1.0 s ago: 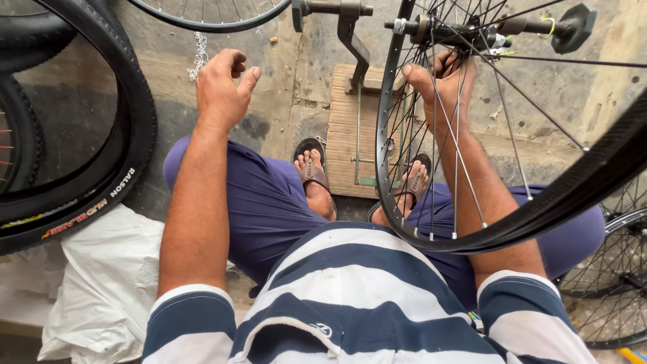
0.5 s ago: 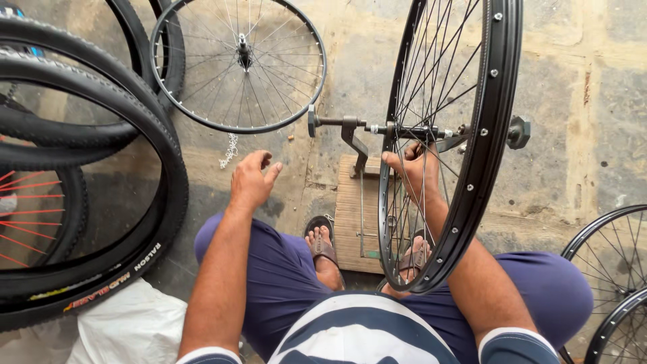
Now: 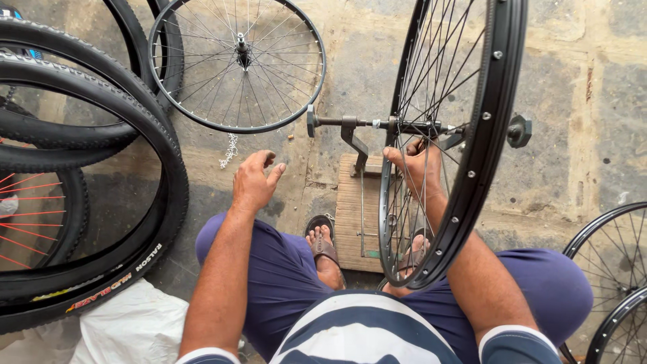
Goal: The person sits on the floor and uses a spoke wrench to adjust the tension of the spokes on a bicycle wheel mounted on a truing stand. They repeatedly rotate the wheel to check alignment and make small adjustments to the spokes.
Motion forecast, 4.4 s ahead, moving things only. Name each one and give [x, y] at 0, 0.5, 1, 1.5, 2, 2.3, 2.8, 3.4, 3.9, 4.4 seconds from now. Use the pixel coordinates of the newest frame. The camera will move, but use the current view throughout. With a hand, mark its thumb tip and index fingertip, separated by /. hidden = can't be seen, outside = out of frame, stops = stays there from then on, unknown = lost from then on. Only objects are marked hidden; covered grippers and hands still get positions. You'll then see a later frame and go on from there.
black spoked bicycle wheel: [430, 128] [426, 127] [409, 127] [409, 127] [410, 128] [414, 127] [421, 130] stops
left hand: [283, 162]/[274, 153] [407, 124]/[404, 81] [400, 135]/[400, 113] [400, 135]/[401, 109] [398, 137]/[401, 109] [401, 138]/[404, 105] [377, 110]/[361, 79] [341, 109]/[325, 100] [335, 109]/[321, 99] [336, 107]/[317, 104]
right hand: [385, 150]/[411, 153] [382, 151]/[403, 152] [436, 170]/[447, 146] [536, 118]/[521, 108] [525, 132]/[517, 118] [548, 111]/[515, 123] [492, 127]/[509, 112] [491, 119]/[496, 117] [503, 106]/[509, 112] [499, 118]/[513, 124]

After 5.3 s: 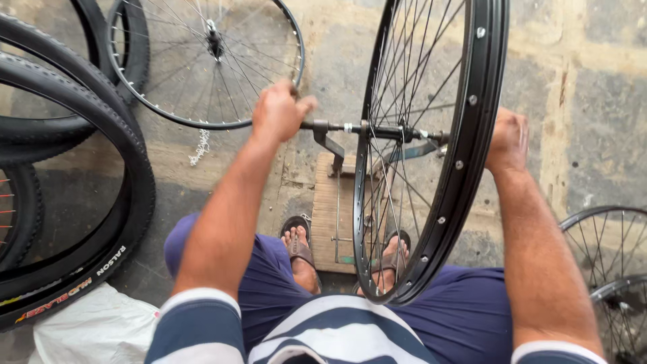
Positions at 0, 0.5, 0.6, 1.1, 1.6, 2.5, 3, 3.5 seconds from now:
truing stand screw knob with yellow tie: [502, 140] hidden hidden hidden [492, 131] [496, 134] stops
dark metal truing stand screw knob: [283, 120] [286, 119] [292, 120] [292, 120] [292, 118] [275, 126] [266, 131] hidden
left hand: [315, 103]/[300, 105] [315, 95]/[299, 85] [312, 107]/[297, 94] [311, 104]/[297, 94] [314, 102]/[302, 90] [345, 127]/[331, 113] [348, 135]/[330, 104] [340, 113]/[331, 102]
right hand: [472, 115]/[479, 121] [461, 118]/[474, 118] [462, 117]/[473, 119] [464, 111]/[475, 115] [475, 103]/[477, 107] [422, 150]/[427, 118] stops

